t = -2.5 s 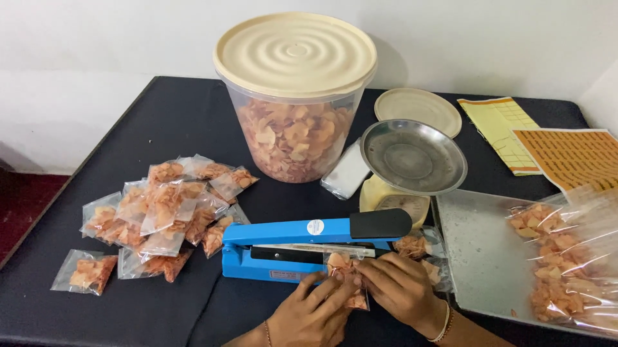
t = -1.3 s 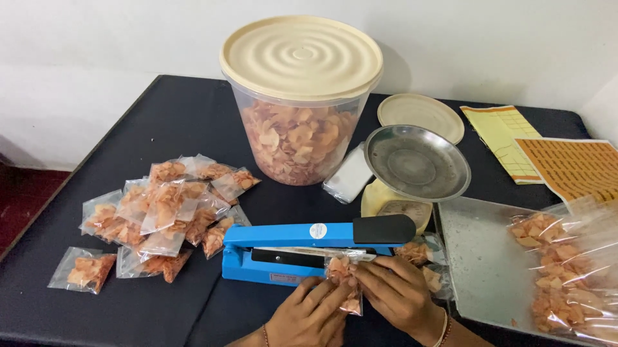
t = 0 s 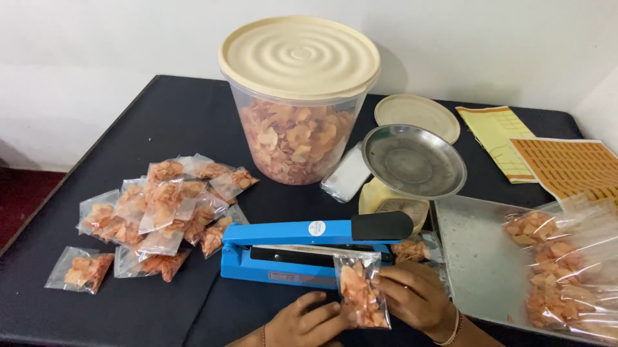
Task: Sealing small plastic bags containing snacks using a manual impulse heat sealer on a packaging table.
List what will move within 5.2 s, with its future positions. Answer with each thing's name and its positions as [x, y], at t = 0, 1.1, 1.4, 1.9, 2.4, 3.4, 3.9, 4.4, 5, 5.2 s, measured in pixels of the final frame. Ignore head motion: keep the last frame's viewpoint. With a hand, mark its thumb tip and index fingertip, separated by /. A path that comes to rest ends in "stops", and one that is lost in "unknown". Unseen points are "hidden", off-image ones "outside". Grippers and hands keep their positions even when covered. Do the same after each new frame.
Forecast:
small clear bag of chips: [361, 290] [347, 311] [343, 314] [344, 326] [349, 329] [351, 311] [356, 304] [377, 303] [417, 240] [414, 257]
left hand: [343, 344]/[351, 320] [359, 317]/[363, 302] [358, 323]/[364, 299] [365, 328]/[365, 316] [363, 329]/[363, 317] [354, 309]/[351, 307] [345, 296]/[340, 300] [338, 292]/[343, 284] [356, 323]/[360, 311] [353, 320]/[357, 311]
right hand: [378, 293]/[376, 280] [368, 304]/[365, 286] [366, 310]/[368, 301] [364, 322]/[370, 314] [364, 321]/[372, 326] [367, 305]/[371, 309] [374, 294]/[379, 300] [384, 286]/[391, 296] [439, 231]/[436, 232] [426, 242]/[436, 249]

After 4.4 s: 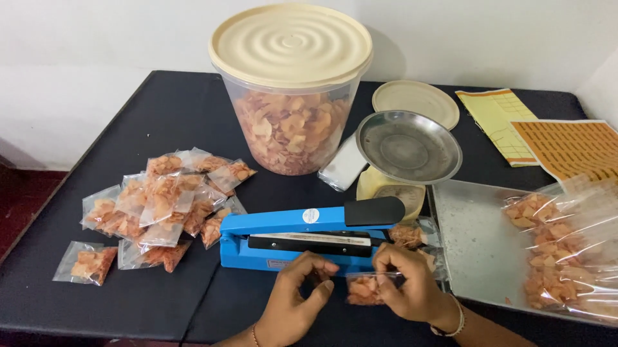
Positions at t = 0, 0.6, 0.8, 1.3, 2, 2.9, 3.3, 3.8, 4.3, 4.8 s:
small clear bag of chips: [368, 288] [412, 226] [409, 243] [413, 250] stops
small clear bag of chips: hidden hidden hidden [531, 207] [534, 203] [502, 191] [491, 191] [484, 211] [338, 291] [345, 299]
left hand: [332, 279]/[337, 271] [351, 309]/[354, 297] [348, 306]/[352, 297] [337, 296]/[354, 299] [341, 301]/[350, 291] [343, 306]/[353, 301] [343, 308]/[354, 302] [343, 299]/[352, 285] [331, 273]/[334, 276] [342, 284]/[341, 288]
right hand: [375, 272]/[384, 281] [433, 217]/[430, 218] [420, 228]/[430, 235] [460, 224]/[471, 220] [513, 205]/[530, 200] [497, 205]/[496, 193] [487, 211]/[499, 192] [504, 306]/[511, 227] [393, 327]/[354, 285] [369, 289]/[376, 278]

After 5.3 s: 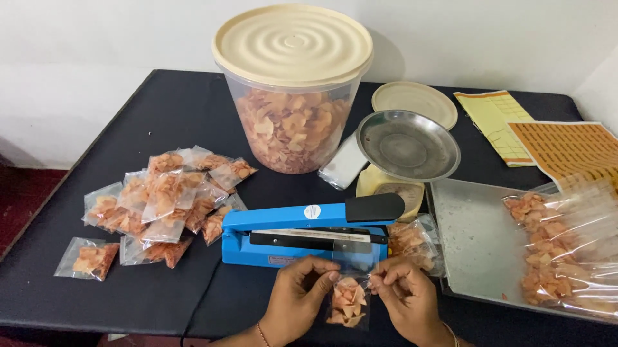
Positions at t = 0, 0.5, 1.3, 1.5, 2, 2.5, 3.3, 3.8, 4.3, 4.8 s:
small clear bag of chips: [349, 289] [348, 284] [353, 284] [361, 292] [357, 288] [351, 269] [350, 282] [332, 254] stops
left hand: [336, 273]/[339, 269] [357, 305]/[348, 263] [360, 314]/[359, 271] [354, 304]/[357, 277] [340, 281]/[343, 273] [335, 274]/[336, 269] [337, 286]/[329, 267] [344, 297]/[347, 291] [341, 288]/[349, 274] [345, 291]/[349, 274]
right hand: [376, 280]/[385, 284] [376, 282]/[383, 284] [377, 277]/[377, 272] [377, 278]/[375, 272] [377, 279]/[377, 273] [373, 280]/[374, 273] [372, 270]/[376, 265] [353, 252]/[353, 246] [350, 269]/[343, 244] [347, 275]/[342, 240]

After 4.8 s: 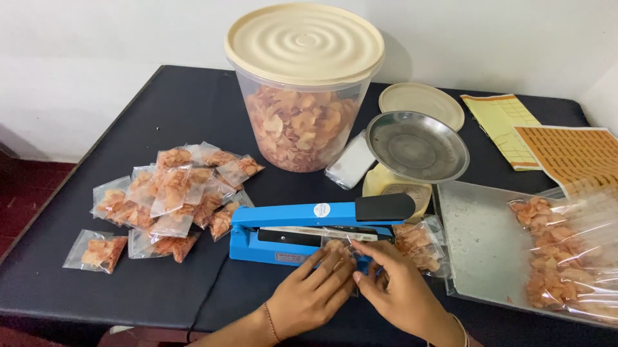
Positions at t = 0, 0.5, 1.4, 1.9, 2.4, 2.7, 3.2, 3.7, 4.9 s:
left hand: [354, 290]/[359, 273] [353, 286]/[359, 273] [352, 283]/[360, 272] [353, 281]/[360, 270] [355, 282]/[360, 273] [354, 284]/[360, 273] [352, 283]/[362, 272] [354, 290]/[364, 277] [353, 297]/[365, 290]
right hand: [355, 274]/[350, 240] [355, 284]/[353, 242] [393, 255]/[398, 212] [403, 247]/[393, 223] [401, 241]/[394, 226] [400, 241]/[393, 226] [398, 242]/[393, 229] [397, 239]/[392, 230] [401, 243]/[394, 237]

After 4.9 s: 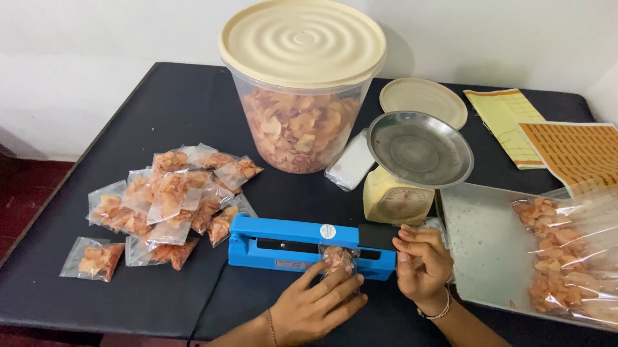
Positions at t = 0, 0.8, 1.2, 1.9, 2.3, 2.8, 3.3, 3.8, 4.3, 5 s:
blue impulse heat sealer: [320, 247] [320, 246] [321, 244] [321, 235] stops
left hand: [355, 304]/[366, 297] [356, 308]/[368, 298] [354, 312]/[367, 298] [348, 301]/[358, 292] [341, 284]/[340, 271] [340, 290]/[324, 278] [342, 290]/[321, 279] [342, 291]/[339, 272] [357, 286]/[357, 272] [347, 299]/[354, 270]
right hand: [403, 249]/[396, 241] [404, 248]/[397, 240] [405, 248]/[398, 237] [374, 260]/[374, 250] [361, 256]/[362, 240] [362, 251]/[361, 243] [353, 257]/[353, 243] [362, 261]/[356, 247] [367, 276]/[359, 246] [378, 264]/[368, 244]

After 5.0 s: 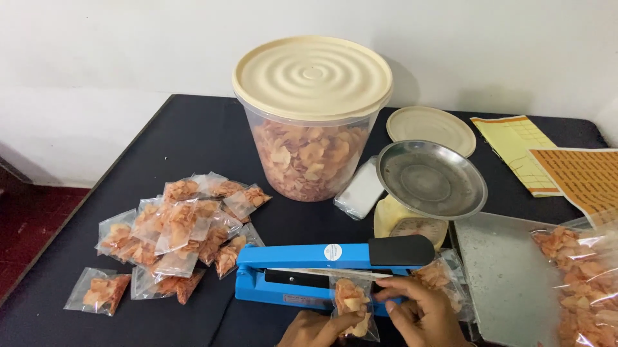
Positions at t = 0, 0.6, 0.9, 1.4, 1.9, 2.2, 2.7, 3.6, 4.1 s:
left hand: [356, 344]/[363, 310] [356, 335]/[363, 310] [358, 334]/[364, 312] [350, 332]/[361, 310] [348, 330]/[359, 311] [347, 332]/[359, 311] [350, 337]/[356, 316] [360, 344]/[358, 301] [346, 330]/[348, 296]
right hand: [388, 303]/[377, 281] [381, 309]/[368, 284] [379, 310]/[368, 282] [379, 321]/[365, 284] [376, 330]/[366, 284] [377, 331]/[368, 284] [374, 346]/[366, 288] outside/[363, 291] outside/[357, 304]

